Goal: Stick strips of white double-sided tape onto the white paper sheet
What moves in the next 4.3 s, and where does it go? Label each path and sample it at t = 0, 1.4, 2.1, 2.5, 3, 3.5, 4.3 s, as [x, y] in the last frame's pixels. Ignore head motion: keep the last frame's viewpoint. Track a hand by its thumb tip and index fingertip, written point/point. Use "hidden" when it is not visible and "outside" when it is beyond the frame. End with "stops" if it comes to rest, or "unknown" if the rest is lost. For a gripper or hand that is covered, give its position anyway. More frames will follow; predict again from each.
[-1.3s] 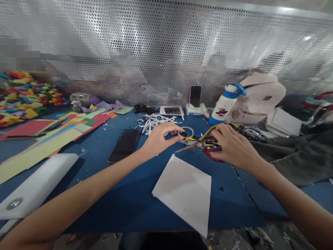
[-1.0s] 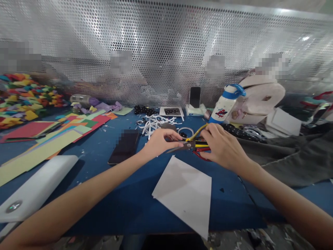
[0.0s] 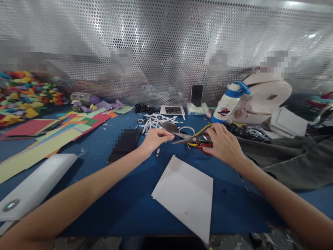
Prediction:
scissors with red and yellow handles: [199, 140] [212, 129] stops
roll of white double-sided tape: [187, 132] [187, 132] [187, 132] [185, 128] [197, 122] [212, 139] [194, 145]
white paper sheet: [186, 194] [186, 194] [186, 192] [187, 188] [186, 186] [194, 187] [199, 188]
left hand: [174, 137]/[174, 138] [171, 139]/[175, 139] [204, 249]/[217, 202] [198, 236]/[214, 214] [194, 230]/[206, 224] [195, 240]/[203, 237] [182, 154]/[179, 159]
right hand: [204, 144]/[207, 136] [211, 133]/[215, 129] [190, 137]/[187, 137] [182, 137]/[185, 136] [199, 117]/[197, 120] [208, 139]/[204, 137] [186, 150]/[184, 149]

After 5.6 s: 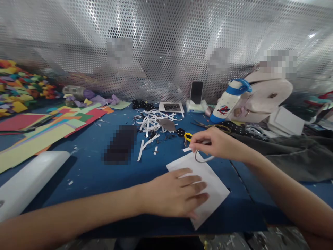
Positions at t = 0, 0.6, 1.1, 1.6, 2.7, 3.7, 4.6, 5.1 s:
roll of white double-sided tape: [204, 153] [196, 159] [197, 161] [184, 163] hidden hidden hidden hidden
left hand: [198, 215]/[206, 197] [202, 239]/[208, 198] [201, 246]/[217, 224] outside/[216, 222] outside/[215, 222] [197, 244]/[214, 222] outside/[213, 220] [177, 198]/[177, 188]
right hand: [190, 147]/[196, 153] [182, 144]/[186, 152] [181, 156]/[189, 162] [172, 165]/[177, 166] [170, 165]/[179, 168] [171, 168]/[178, 169] stops

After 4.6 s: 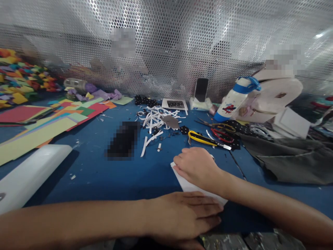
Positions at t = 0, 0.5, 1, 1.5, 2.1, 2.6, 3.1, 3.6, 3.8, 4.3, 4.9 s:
roll of white double-sided tape: hidden hidden hidden hidden [205, 153] [205, 147] [202, 143] stops
left hand: outside/[220, 220] [182, 196]/[182, 186] [173, 191]/[176, 179] [174, 186]/[178, 173] [180, 184]/[179, 171] [184, 182]/[180, 169] [181, 174]/[177, 168] [178, 172]/[176, 169] [178, 172]/[177, 169] [177, 173]/[177, 170] [185, 171]/[190, 160]
right hand: [176, 166]/[182, 169] [176, 166]/[182, 168] [176, 166]/[182, 167] [176, 166]/[181, 166] [200, 152]/[205, 152] [197, 149]/[212, 154] [198, 152]/[203, 156] [199, 151]/[201, 156] [199, 151]/[201, 156] [200, 152]/[201, 156] [197, 154]/[201, 157]

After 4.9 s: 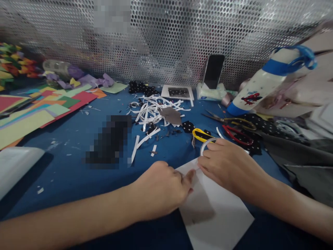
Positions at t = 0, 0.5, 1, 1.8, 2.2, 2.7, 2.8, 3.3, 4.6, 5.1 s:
roll of white double-sided tape: [210, 149] [224, 157] hidden hidden hidden hidden hidden hidden [187, 155] [191, 156]
left hand: [185, 191]/[193, 174] [177, 188]/[195, 173] [178, 185]/[196, 173] [179, 185]/[196, 173] [179, 186]/[196, 173] [187, 183]/[199, 171] [184, 183]/[195, 171] [176, 183]/[190, 175] [184, 169]/[191, 169] [200, 179]/[199, 173]
right hand: [203, 164]/[208, 169] [216, 158]/[224, 162] [214, 159]/[219, 163] [215, 159]/[218, 163] [214, 158]/[217, 163] [215, 159]/[219, 163] [215, 159]/[219, 163] [217, 158]/[221, 161] [233, 131]/[230, 122] [246, 131]/[245, 122]

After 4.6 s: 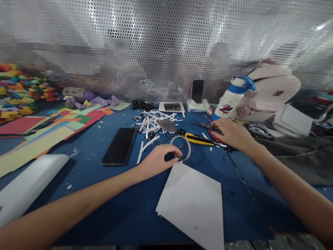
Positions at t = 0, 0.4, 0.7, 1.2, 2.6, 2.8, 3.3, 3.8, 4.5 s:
scissors with red and yellow handles: [214, 129] [217, 127] [226, 126] [224, 154] [201, 165] stops
roll of white double-sided tape: [180, 149] [183, 150] [184, 150] [175, 146] stops
white paper sheet: [194, 205] [194, 205] [195, 210] [186, 198] stops
left hand: [179, 158]/[184, 158] [190, 165]/[190, 162] [187, 163]/[186, 164] [173, 155]/[173, 158] [173, 156]/[173, 158] [173, 156]/[173, 158] [173, 155]/[174, 157] [173, 153]/[174, 154] [173, 158]/[174, 158]
right hand: [213, 132]/[211, 127] [224, 133]/[223, 126] [225, 128]/[228, 125] [223, 158]/[228, 156] [199, 170]/[206, 168] [200, 170]/[205, 167] [201, 173]/[202, 166] [200, 174]/[202, 168] [201, 174]/[203, 169]

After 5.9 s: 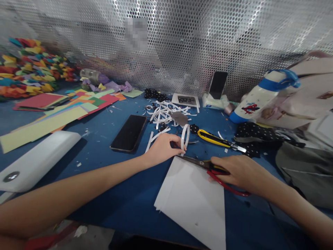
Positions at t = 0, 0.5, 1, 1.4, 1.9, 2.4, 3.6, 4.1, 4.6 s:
scissors with red and yellow handles: [209, 166] [209, 166] [217, 157] [218, 159] [221, 154] [230, 131] [246, 136] stops
roll of white double-sided tape: [185, 138] [185, 137] [177, 124] [173, 124] [196, 156] [194, 148] [214, 129] [237, 121] [247, 119]
white paper sheet: [194, 200] [194, 200] [194, 200] [194, 200] [194, 200] [194, 200] [194, 200] [203, 203] [202, 201]
left hand: [183, 152]/[186, 152] [184, 151]/[185, 152] [181, 139]/[181, 138] [179, 136]/[181, 138] [197, 174]/[198, 175] [197, 165]/[198, 167] [191, 164]/[192, 142] [189, 186]/[205, 170] [201, 154]/[208, 154]
right hand: [213, 173]/[218, 170] [212, 178]/[215, 169] [223, 168]/[221, 156] [227, 174]/[221, 153] [232, 168]/[226, 148] [233, 135]/[229, 126] [205, 140]/[201, 140] [219, 130]/[221, 128] [225, 128]/[226, 125]

